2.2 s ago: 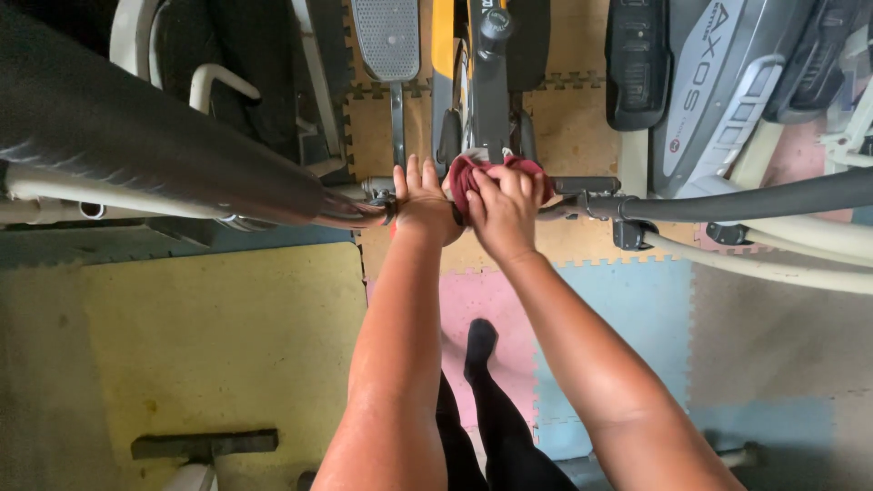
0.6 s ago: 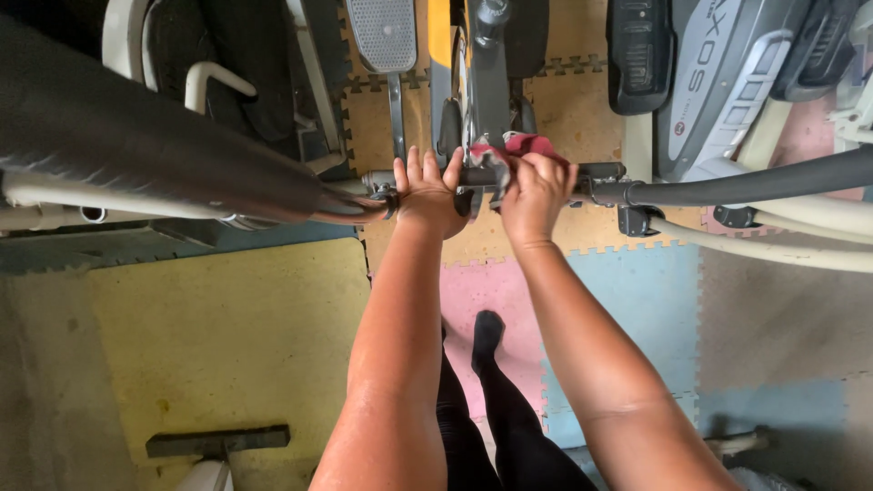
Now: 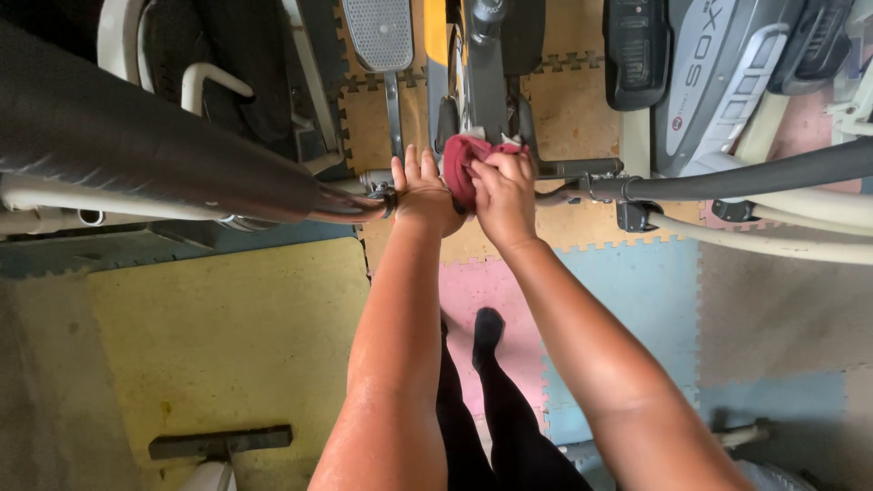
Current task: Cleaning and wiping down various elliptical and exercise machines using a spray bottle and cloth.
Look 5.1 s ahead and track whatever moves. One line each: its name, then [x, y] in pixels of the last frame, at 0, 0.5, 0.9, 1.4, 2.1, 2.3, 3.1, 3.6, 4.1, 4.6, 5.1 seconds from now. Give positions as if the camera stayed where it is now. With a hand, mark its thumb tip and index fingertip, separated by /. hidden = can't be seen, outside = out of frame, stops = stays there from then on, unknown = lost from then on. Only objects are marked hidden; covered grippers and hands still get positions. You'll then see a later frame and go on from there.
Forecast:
red cleaning cloth: [473, 164] [491, 150] [421, 122] [433, 221] [338, 189] [330, 177] [402, 223] [411, 173] [432, 55] [170, 101] [231, 95]
orange spray bottle with black nozzle: [453, 228] [447, 248] [386, 314] [330, 329] [60, 396] [2, 382] [91, 208] [194, 260] [82, 302] [19, 478] [120, 442]
dark gray foam-padded elliptical handlebar: [150, 139] [150, 139] [150, 139] [150, 139] outside outside outside outside outside hidden outside
left hand: [471, 212]/[444, 159] [449, 251]/[464, 196] [396, 308]/[408, 270] [344, 304]/[343, 271] [58, 378]/[107, 288] [4, 368]/[88, 283] [135, 205]/[154, 148] [232, 252]/[248, 183] [73, 239]/[45, 133] outside [37, 410]/[11, 279]
right hand: [485, 179]/[481, 166] [509, 180]/[500, 161] [424, 125]/[426, 122] [445, 209]/[431, 197] [296, 185]/[337, 146] [286, 171]/[326, 125] [395, 207]/[416, 191] [422, 182]/[416, 165] [398, 113]/[412, 97] [95, 96]/outside [188, 113]/[210, 16]

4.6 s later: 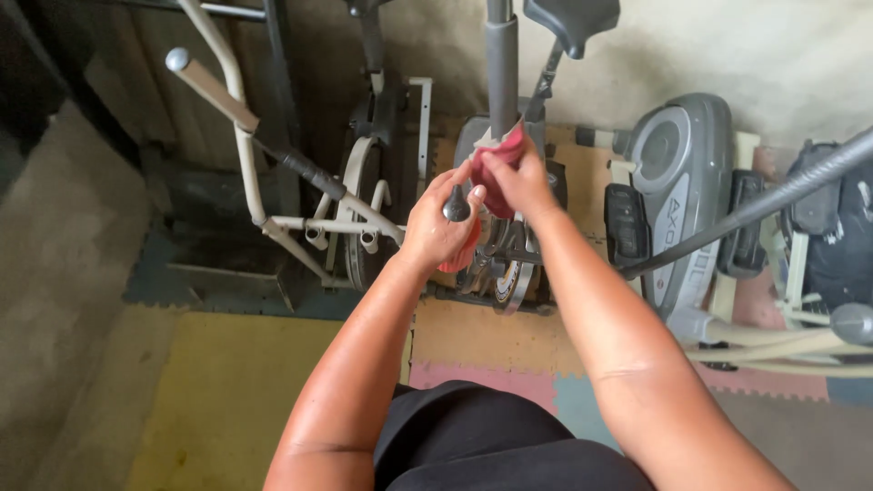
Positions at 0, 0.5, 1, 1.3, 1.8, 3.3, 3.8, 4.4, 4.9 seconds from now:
red cleaning cloth: [499, 164] [496, 172] [550, 182] [490, 139] [492, 54] [515, 37] [503, 152] [483, 59] [508, 57]
orange spray bottle with black nozzle: [460, 235] [472, 245] [460, 241] [467, 231] [455, 219] [497, 219] [499, 227] [500, 215] [499, 215]
dark gray foam-padded elliptical handlebar: [502, 68] [498, 82] [506, 80] [512, 68] [510, 73] [506, 88] [499, 57] [506, 103] [509, 112]
left hand: [482, 194]/[470, 162] [492, 206]/[479, 184] [489, 194]/[474, 166] [499, 198]/[504, 180] [497, 191]/[502, 170] [517, 190]/[504, 173] [509, 205]/[500, 193] [517, 191]/[505, 177] [517, 193]/[505, 177]
right hand: [488, 157]/[500, 137] [482, 174]/[501, 150] [557, 176]/[551, 168] [494, 150]/[525, 109] [490, 43]/[522, 20] outside/[489, 34] [488, 159]/[497, 131] [485, 19]/[484, 6] [512, 33]/[490, 37]

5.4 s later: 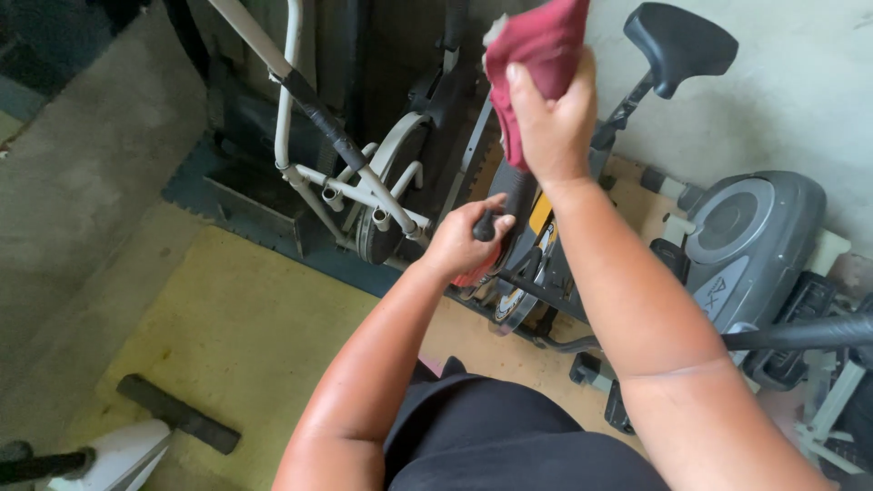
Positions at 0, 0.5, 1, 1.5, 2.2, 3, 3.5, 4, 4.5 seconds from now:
red cleaning cloth: [535, 65] [513, 261] outside outside outside outside outside outside outside
orange spray bottle with black nozzle: [479, 256] [459, 167] [486, 138] [470, 132] [474, 130] [464, 20] outside outside outside
dark gray foam-padded elliptical handlebar: [532, 136] [563, 91] [562, 111] [563, 73] [550, 121] [546, 50] [554, 48] [553, 10] [546, 26]
left hand: [509, 222]/[504, 207] [496, 122]/[493, 99] [544, 94]/[562, 70] [548, 80]/[561, 50] [546, 84]/[551, 72] outside outside outside outside
right hand: [514, 79]/[543, 51] [520, 255]/[520, 250] outside outside outside outside outside unknown

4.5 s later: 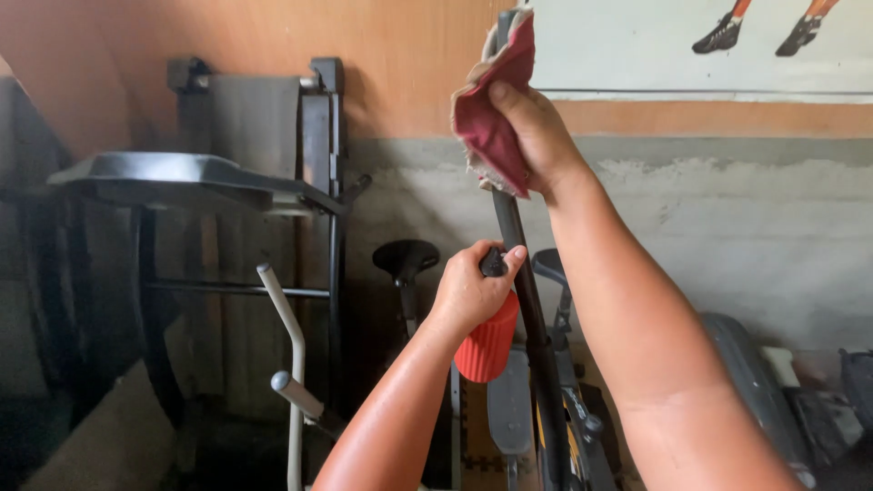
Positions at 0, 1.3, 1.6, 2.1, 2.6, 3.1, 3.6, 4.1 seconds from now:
red cleaning cloth: [494, 112] [543, 356] [561, 404] [441, 480] [401, 490] outside outside outside
orange spray bottle with black nozzle: [487, 327] [467, 470] outside outside outside outside outside outside
dark gray foam-padded elliptical handlebar: [539, 348] [556, 404] [569, 366] [545, 447] stops
white elliptical handlebar with black tape and silver cap: [325, 420] [325, 420] [325, 420] [325, 420] [310, 386] [326, 410] [329, 396] [330, 415]
left hand: [524, 252]/[504, 252] [474, 410]/[487, 434] [397, 467]/[409, 484] [351, 478]/[351, 484] [378, 473]/[373, 465] [381, 476]/[375, 470] [380, 476]/[371, 474] [362, 480]/[355, 474]
right hand: [500, 85]/[474, 93] [538, 353]/[568, 329] [554, 404]/[587, 381] [430, 477]/[444, 453] outside/[404, 481] outside outside outside

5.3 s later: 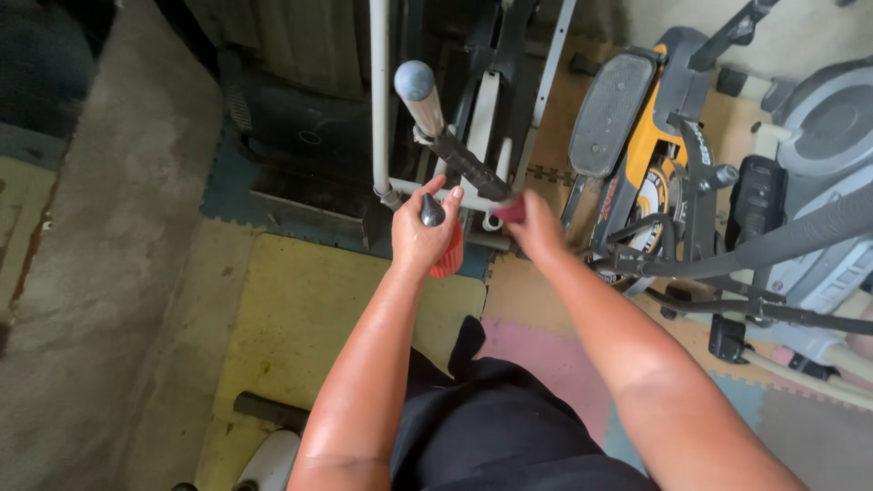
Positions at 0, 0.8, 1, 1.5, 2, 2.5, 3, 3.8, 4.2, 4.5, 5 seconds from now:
red cleaning cloth: [510, 210] [471, 52] [616, 10] [691, 50] [739, 34] [661, 114] [519, 295] [454, 310] [449, 298] [452, 292] [485, 278]
orange spray bottle with black nozzle: [443, 243] [426, 211] [436, 204] [500, 208] [540, 206] [485, 239] [477, 260] [463, 267] [462, 251] [462, 248] [454, 233]
white elliptical handlebar with black tape and silver cap: [468, 164] [497, 84] [577, 100] [641, 117] [684, 102] [664, 127] [643, 147] stops
left hand: [461, 194]/[441, 180] [446, 154]/[423, 130] [460, 145]/[440, 120] [540, 160]/[525, 135] [592, 158]/[574, 131] [515, 198]/[500, 183] [494, 238]/[485, 246] [477, 276]/[470, 228] [477, 243]/[472, 191] [482, 235]/[473, 185] [474, 230]/[441, 173]
right hand: [506, 221]/[522, 197] [476, 40]/[497, 19] outside [704, 27]/[747, 16] [814, 1]/[813, 31] [674, 115]/[689, 109] [530, 277]/[530, 267] [470, 272]/[450, 269] [470, 249]/[449, 253] [474, 243]/[452, 249] [489, 263]/[494, 262]

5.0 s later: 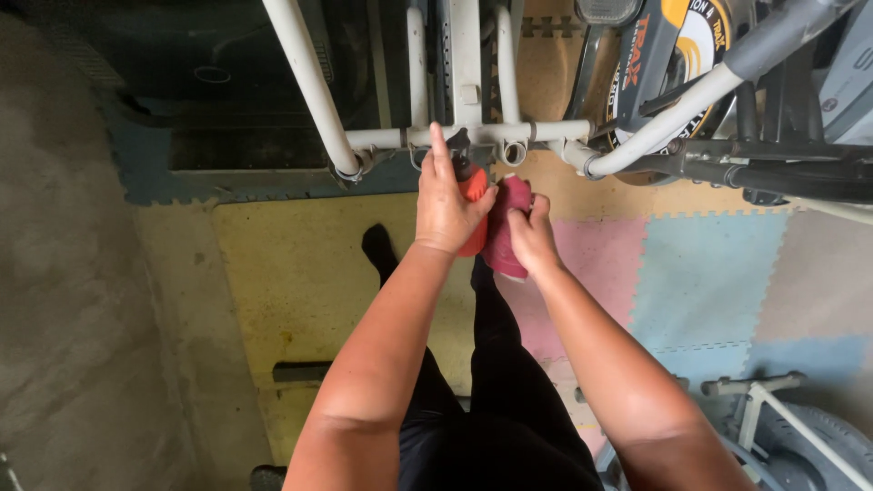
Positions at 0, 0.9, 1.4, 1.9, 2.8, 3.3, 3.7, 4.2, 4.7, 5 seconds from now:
red cleaning cloth: [509, 226] [501, 235] [501, 237] [504, 170] [460, 110] [506, 123] [429, 128] [426, 128] [511, 96] [454, 66]
orange spray bottle with black nozzle: [469, 207] [475, 204] [477, 205] [463, 208] [451, 225] [448, 227] [428, 228] [409, 207] [430, 162] [450, 114]
left hand: [494, 191]/[428, 124] [499, 207]/[469, 131] [504, 206]/[471, 132] [485, 206]/[430, 144] [465, 235]/[445, 195] [460, 234]/[442, 191] [447, 230]/[424, 174] [429, 222]/[408, 182] [458, 185]/[431, 128] [475, 133]/[449, 76]
right hand: [511, 210]/[515, 201] [496, 199]/[483, 201] [495, 200]/[484, 199] [502, 185]/[515, 168] [472, 135]/[470, 114] [505, 143]/[506, 127] [444, 151]/[428, 130] [449, 152]/[438, 130] [514, 103]/[528, 84] [467, 89]/[468, 70]

